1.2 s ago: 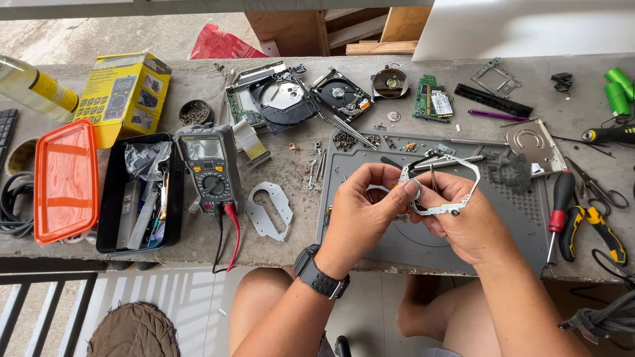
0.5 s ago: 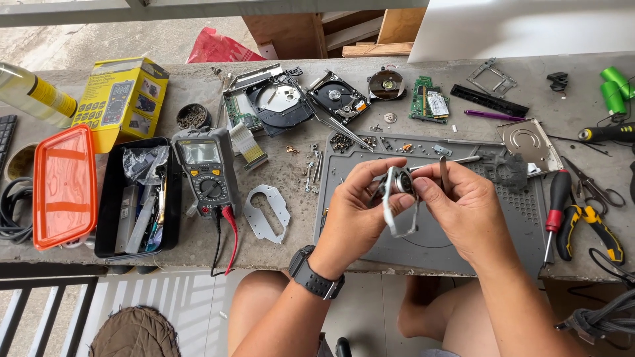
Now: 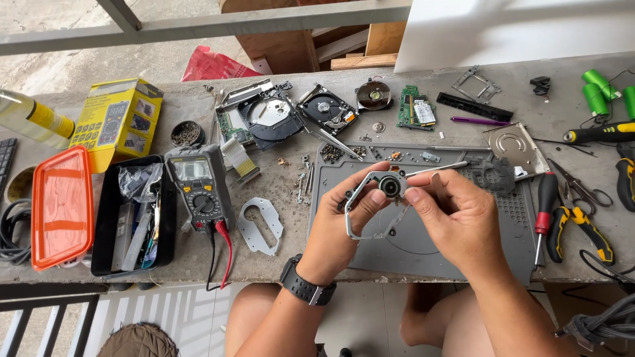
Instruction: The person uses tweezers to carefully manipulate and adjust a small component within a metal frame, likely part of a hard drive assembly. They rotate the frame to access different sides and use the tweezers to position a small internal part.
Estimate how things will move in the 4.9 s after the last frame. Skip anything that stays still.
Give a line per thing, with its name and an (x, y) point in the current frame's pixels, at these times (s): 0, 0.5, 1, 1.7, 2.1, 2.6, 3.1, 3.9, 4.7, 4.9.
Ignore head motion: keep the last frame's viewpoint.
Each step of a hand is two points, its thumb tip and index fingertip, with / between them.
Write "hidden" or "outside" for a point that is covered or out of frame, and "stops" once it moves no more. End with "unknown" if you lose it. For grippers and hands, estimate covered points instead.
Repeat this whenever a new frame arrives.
silver metal frame with spindle motor: (378, 203) (376, 206) (386, 209) (390, 213) (382, 209) (382, 202) (386, 208) stops
metal tweezers: (439, 186) hidden hidden (436, 212) (442, 211) (448, 210) (455, 208) (437, 208) (443, 211) (444, 213)
left hand: (386, 188)/(386, 161) (379, 186)/(384, 166) (389, 194)/(394, 175) (393, 201)/(395, 176) (387, 195)/(393, 174) (377, 190)/(379, 162) (384, 195)/(388, 170) stops
right hand: (410, 190)/(410, 183) (403, 194)/(397, 183) (408, 198)/(403, 187) (403, 197)/(408, 184) (400, 199)/(400, 185) (430, 189)/(426, 200) (445, 202)/(423, 212) (434, 197)/(407, 179) (438, 201)/(409, 193) (442, 208)/(417, 217)

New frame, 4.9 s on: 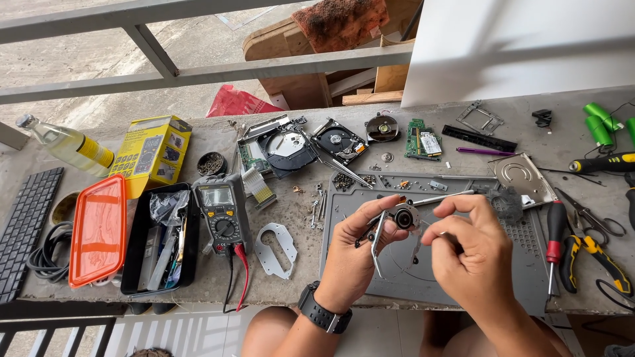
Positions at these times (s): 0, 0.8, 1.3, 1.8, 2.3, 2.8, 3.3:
silver metal frame with spindle motor: (395, 235) (394, 235) (393, 236) (394, 237) (395, 239) (385, 241) (377, 243)
metal tweezers: (452, 240) (456, 243) (458, 242) (453, 241) (455, 243) (480, 218) (455, 237)
right hand: (450, 234)/(426, 244) (453, 236)/(428, 245) (456, 237)/(431, 246) (439, 223)/(415, 214) (445, 223)/(416, 208) (448, 209)/(442, 204) (422, 229)/(414, 224)

